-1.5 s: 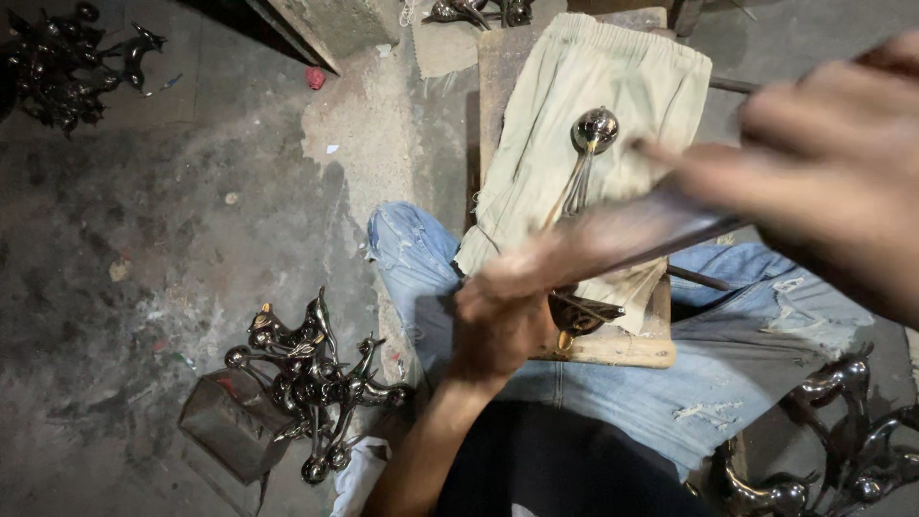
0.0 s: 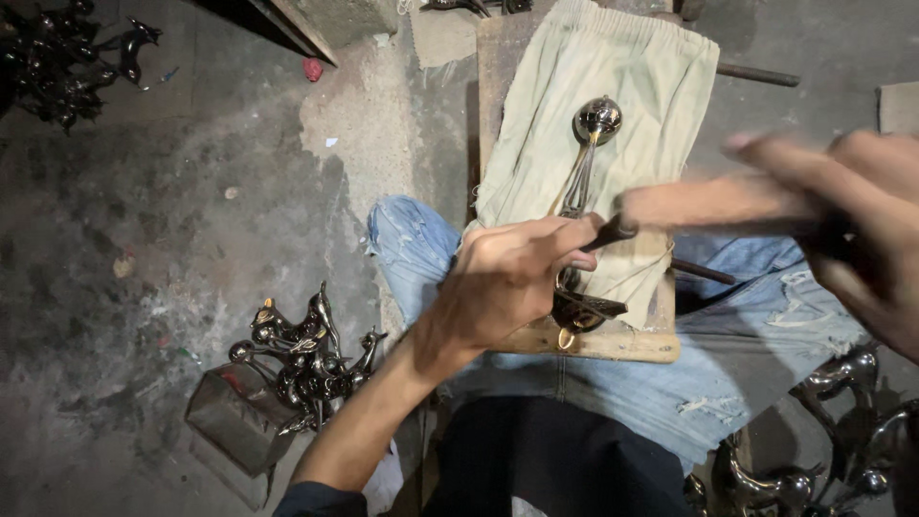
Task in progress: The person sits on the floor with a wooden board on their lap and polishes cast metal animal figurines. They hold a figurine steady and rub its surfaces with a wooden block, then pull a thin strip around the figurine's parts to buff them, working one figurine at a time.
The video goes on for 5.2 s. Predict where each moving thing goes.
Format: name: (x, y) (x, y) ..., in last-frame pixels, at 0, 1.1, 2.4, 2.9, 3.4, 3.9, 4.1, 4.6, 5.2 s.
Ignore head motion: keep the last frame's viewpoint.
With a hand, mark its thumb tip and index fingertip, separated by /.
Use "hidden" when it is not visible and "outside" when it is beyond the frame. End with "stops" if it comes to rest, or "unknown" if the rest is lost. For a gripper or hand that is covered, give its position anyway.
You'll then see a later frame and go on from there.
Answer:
wooden striking block: (740, 208) (788, 234) (619, 132) (583, 88) (594, 242) (630, 256) (786, 214) (753, 181) (792, 174)
metal chisel with red band: (606, 234) (655, 229) (544, 218) (531, 236) (510, 246) (487, 256) (478, 260) (572, 229) (605, 227)
left hand: (578, 245)/(603, 218) (610, 238)/(656, 202) (543, 231)/(552, 225) (534, 243)/(541, 240) (538, 273)/(549, 262) (555, 301)/(547, 277) (511, 264)/(508, 248) (555, 242)/(572, 219) (566, 259)/(599, 222)
right hand: (805, 250)/(778, 155) (719, 264)/(764, 198) (672, 119)/(598, 63) (672, 102)/(603, 31) (698, 209)/(586, 191) (735, 246)/(613, 205) (788, 260)/(773, 129) (774, 228)/(789, 147) (770, 223)/(746, 143)

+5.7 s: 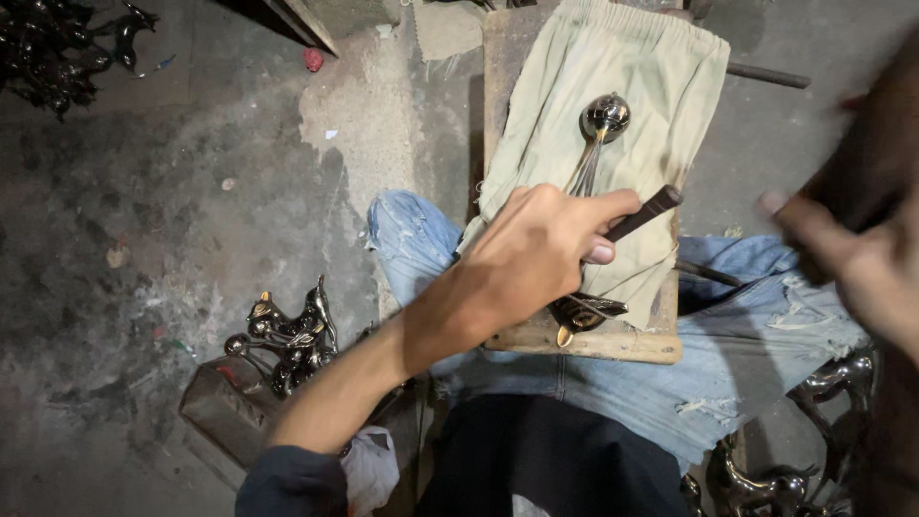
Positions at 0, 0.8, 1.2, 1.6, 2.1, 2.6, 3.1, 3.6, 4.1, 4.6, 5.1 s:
wooden striking block: (869, 158) (840, 233) (755, 137) (745, 40) (645, 169) (757, 73) (760, 6) (621, 137) (863, 316) outside outside
metal chisel with red band: (639, 217) (573, 206) (561, 214) (567, 219) (561, 244) (559, 228) (547, 228) (542, 228) (455, 254) (494, 259) (536, 256)
thin pale string: (589, 303) (589, 303) (589, 303) (589, 303) (589, 303) (589, 303) (589, 303) (589, 303) (589, 303) (565, 283) (559, 321)
left hand: (584, 234)/(638, 191) (582, 229)/(596, 198) (551, 230)/(570, 222) (552, 231)/(568, 228) (565, 258)/(564, 249) (555, 246)/(566, 236) (559, 243)/(563, 242) (547, 248)/(554, 246) (465, 263)/(468, 250) (536, 268)/(517, 237) (570, 269)/(554, 241)
right hand: (771, 239)/(796, 155) (763, 258)/(803, 222) (764, 192)/(786, 127) (733, 142)/(680, 56) (744, 178)/(653, 124) (767, 165)/(677, 115) (689, 137)/(637, 73) (640, 171)/(583, 113) (801, 307)/(908, 296) (647, 302)/(665, 251) (604, 309)/(596, 285)

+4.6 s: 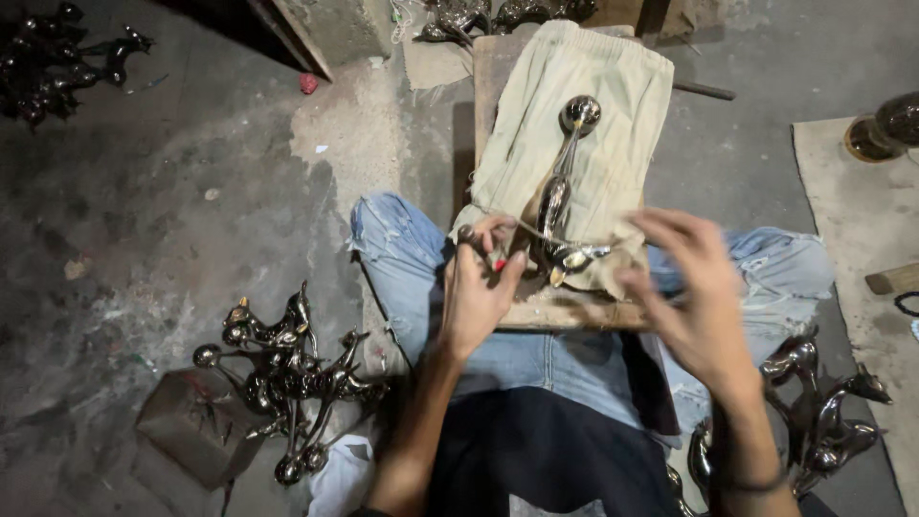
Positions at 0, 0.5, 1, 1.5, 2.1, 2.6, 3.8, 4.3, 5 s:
metal chisel with red band: (482, 250) (522, 243) (595, 345) (454, 272) (464, 286) (403, 327) (422, 272) (456, 273) (457, 353)
dark metal deer figurine: (557, 201) (567, 208) (569, 209) (618, 124) outside (528, 266) (491, 320) (512, 327) (506, 334)
thin pale string: (557, 240) (553, 269) (539, 285) (531, 219) stops
left hand: (521, 257)/(504, 228) (553, 255)/(539, 227) (570, 318)/(587, 318) (489, 269)/(472, 248) (509, 290)/(492, 267) (487, 333)/(428, 320) (465, 285)/(441, 280) (492, 284)/(479, 269) (531, 433)/(471, 375)
right hand: (625, 274)/(637, 224) (588, 278)/(580, 255) (585, 291)/(565, 257) (655, 152)/(653, 112) (768, 7)/outside (580, 209)/(599, 186) (537, 384)/(546, 356) (582, 352)/(583, 326) (547, 397)/(558, 336)

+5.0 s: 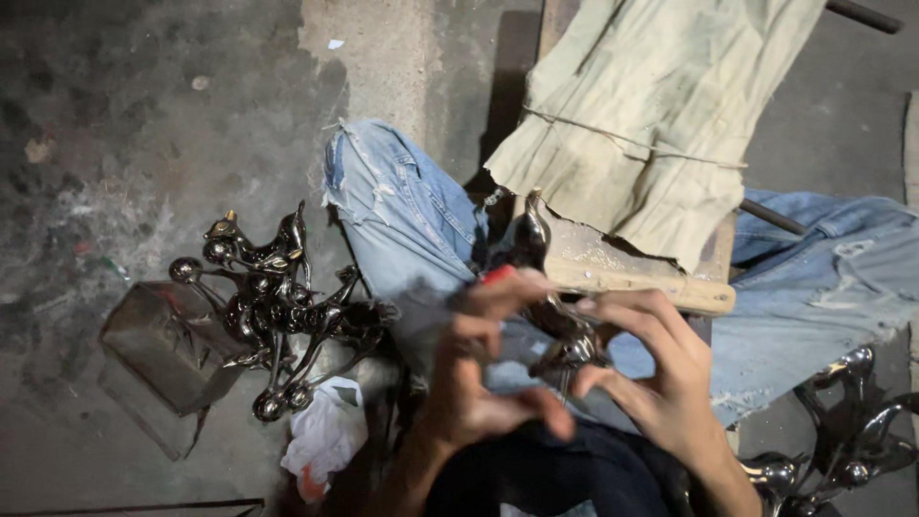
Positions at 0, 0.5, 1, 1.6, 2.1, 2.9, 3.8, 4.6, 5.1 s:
metal chisel with red band: (481, 309) (478, 360) (425, 374) (372, 362) (363, 359) (465, 346) (451, 184) (454, 218) (445, 224)
dark metal deer figurine: (546, 294) (519, 257) (511, 252) (488, 245) (480, 253) (523, 249) (523, 262) (515, 255) (507, 252)
pale green cloth: (653, 115) (653, 115) (647, 147) (651, 142) (646, 166) (650, 167) (675, 176) stops
thin pale string: (632, 144) (632, 144) (632, 144) (632, 144) (632, 144) (628, 232) (528, 191) (606, 266) (617, 245)
left hand: (561, 415)/(496, 337) (553, 347)/(491, 346) (502, 339)/(448, 344) (460, 328)/(399, 325) (446, 339)/(393, 351) (529, 346)/(484, 331) (513, 228)/(488, 168) (497, 247)/(487, 202) (483, 247)/(480, 209)
right hand: (573, 371)/(600, 305) (631, 247)/(617, 202) (682, 345)/(657, 283) (602, 283)/(574, 235) (586, 323)/(553, 290) (636, 288)/(647, 241) (537, 205)/(534, 189) (669, 301)/(695, 271) (749, 256)/(772, 245)

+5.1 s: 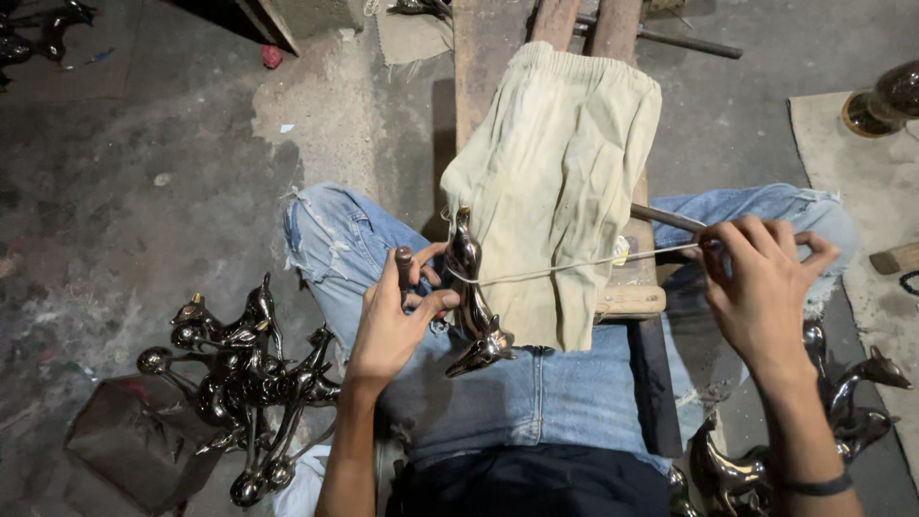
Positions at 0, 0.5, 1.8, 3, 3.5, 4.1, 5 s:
metal chisel with red band: (405, 273) (406, 276) (399, 290) (410, 301) (418, 305) (417, 299) (437, 303)
dark metal deer figurine: (468, 290) (469, 294) (463, 297) (465, 298) (474, 301) (473, 300) (503, 298)
thin pale string: (567, 267) (560, 284) (534, 338) (487, 314) (484, 312) (514, 315) (483, 294)
left hand: (445, 289)/(436, 255) (445, 292)/(430, 270) (453, 303)/(428, 278) (466, 334)/(431, 279) (475, 335)/(442, 265) (459, 311)/(442, 270) (488, 326)/(452, 255)
right hand: (693, 259)/(709, 245) (676, 299)/(680, 288) (619, 296)/(633, 260) (539, 395)/(525, 327) (538, 383)/(532, 326) (572, 362)/(578, 331) (558, 363)/(535, 294)

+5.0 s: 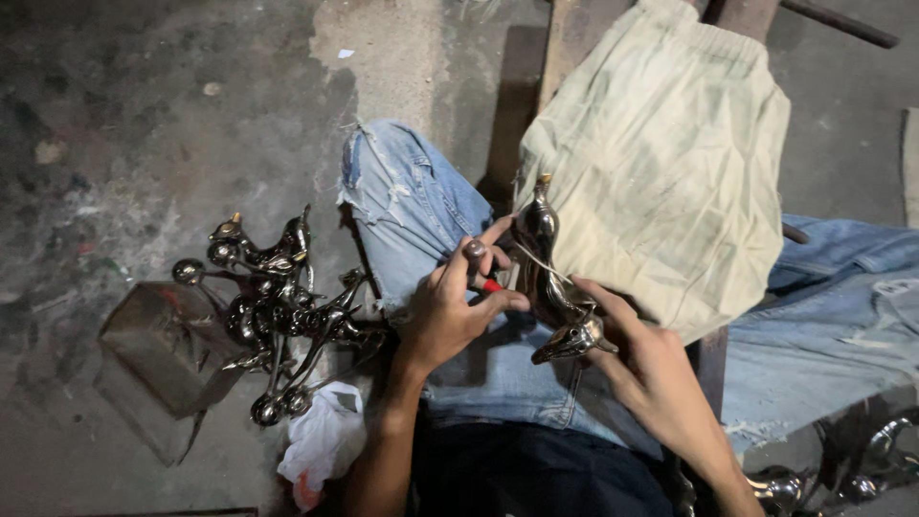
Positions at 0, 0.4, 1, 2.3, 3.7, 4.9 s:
wooden striking block: hidden hidden hidden (799, 345) (767, 106) outside
metal chisel with red band: (480, 266) (469, 260) (452, 256) (555, 146) (608, 145) (535, 142)
dark metal deer figurine: (546, 273) (534, 271) (525, 270) (550, 281) stops
left hand: (527, 299)/(505, 219) (506, 276)/(499, 227) (491, 260)/(471, 251) (566, 172)/(577, 116) (574, 168)/(611, 112) (535, 169)/(533, 126)
right hand: (592, 349)/(582, 275) (589, 336)/(584, 297) (712, 313)/(711, 289) (781, 335)/(828, 312) (766, 120)/(763, 130) (646, 64)/outside

